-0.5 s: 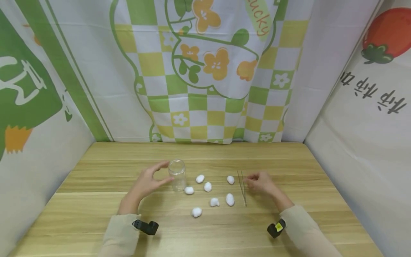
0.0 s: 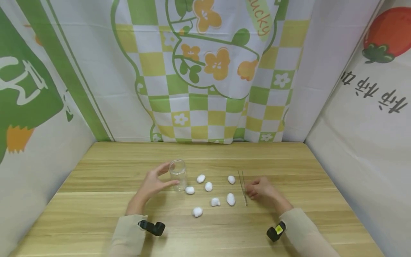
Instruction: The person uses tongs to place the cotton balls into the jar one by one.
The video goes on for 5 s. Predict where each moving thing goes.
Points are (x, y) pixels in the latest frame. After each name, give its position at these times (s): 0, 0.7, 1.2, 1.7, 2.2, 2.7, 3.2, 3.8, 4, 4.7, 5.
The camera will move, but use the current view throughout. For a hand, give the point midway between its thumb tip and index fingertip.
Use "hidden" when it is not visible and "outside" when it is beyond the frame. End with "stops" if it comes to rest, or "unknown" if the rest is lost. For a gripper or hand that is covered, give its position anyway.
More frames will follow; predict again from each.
metal tweezers: (243, 188) (243, 188) (244, 188) (245, 187) (246, 183) (247, 182) (246, 182) (247, 179) (247, 179) (248, 179) (248, 182)

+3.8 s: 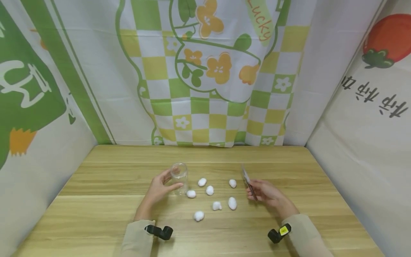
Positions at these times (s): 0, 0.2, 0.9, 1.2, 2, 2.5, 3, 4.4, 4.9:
metal tweezers: (249, 183) (248, 182) (250, 183) (249, 186) (249, 188) (248, 190) (246, 191) (245, 186) (243, 184)
white cotton ball: (232, 183) (232, 183) (232, 183) (232, 183) (232, 183) (232, 183) (232, 183) (231, 179) (228, 176)
right hand: (240, 182) (240, 183) (241, 184) (241, 187) (245, 191) (244, 194) (240, 193) (241, 189) (238, 187)

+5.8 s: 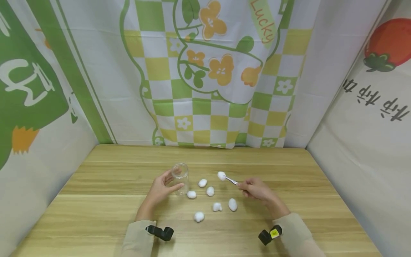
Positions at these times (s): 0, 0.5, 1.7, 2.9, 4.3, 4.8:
metal tweezers: (237, 183) (233, 182) (224, 178) (212, 175) (201, 174) (200, 175)
white cotton ball: (222, 176) (217, 175) (208, 170) (196, 167) (184, 168) (183, 168)
right hand: (233, 186) (229, 186) (222, 182) (209, 179) (198, 178) (197, 178)

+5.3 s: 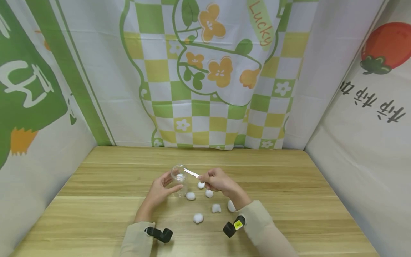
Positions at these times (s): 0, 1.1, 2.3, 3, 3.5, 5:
metal tweezers: (198, 176) (204, 177) (210, 182) (212, 185) (216, 187) (216, 188)
right hand: (195, 180) (201, 181) (206, 185) (209, 189) (212, 189) (215, 190)

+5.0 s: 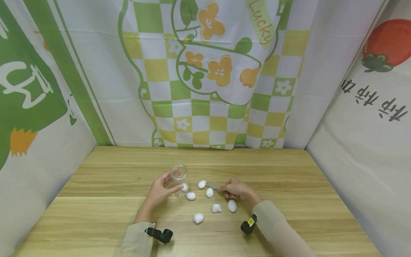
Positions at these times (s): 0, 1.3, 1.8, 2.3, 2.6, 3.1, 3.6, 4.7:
metal tweezers: (216, 188) (215, 187) (216, 186) (217, 186) (218, 186) (218, 184) (218, 182) (215, 179)
white cotton ball: (202, 184) (201, 184) (202, 181) (204, 180) (204, 179) (204, 177) (204, 174) (200, 171)

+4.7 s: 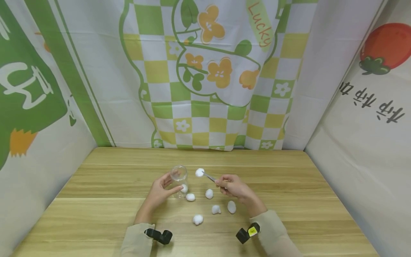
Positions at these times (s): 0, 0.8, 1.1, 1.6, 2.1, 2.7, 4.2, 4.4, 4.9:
metal tweezers: (215, 180) (210, 179) (208, 179) (207, 178) (205, 177) (199, 179) (199, 177) (201, 179) (205, 183)
white cotton ball: (200, 172) (195, 172) (193, 171) (191, 170) (190, 170) (183, 171) hidden hidden hidden
right hand: (211, 184) (207, 182) (206, 182) (204, 181) (202, 181) (196, 182) (196, 181) (198, 182) (202, 187)

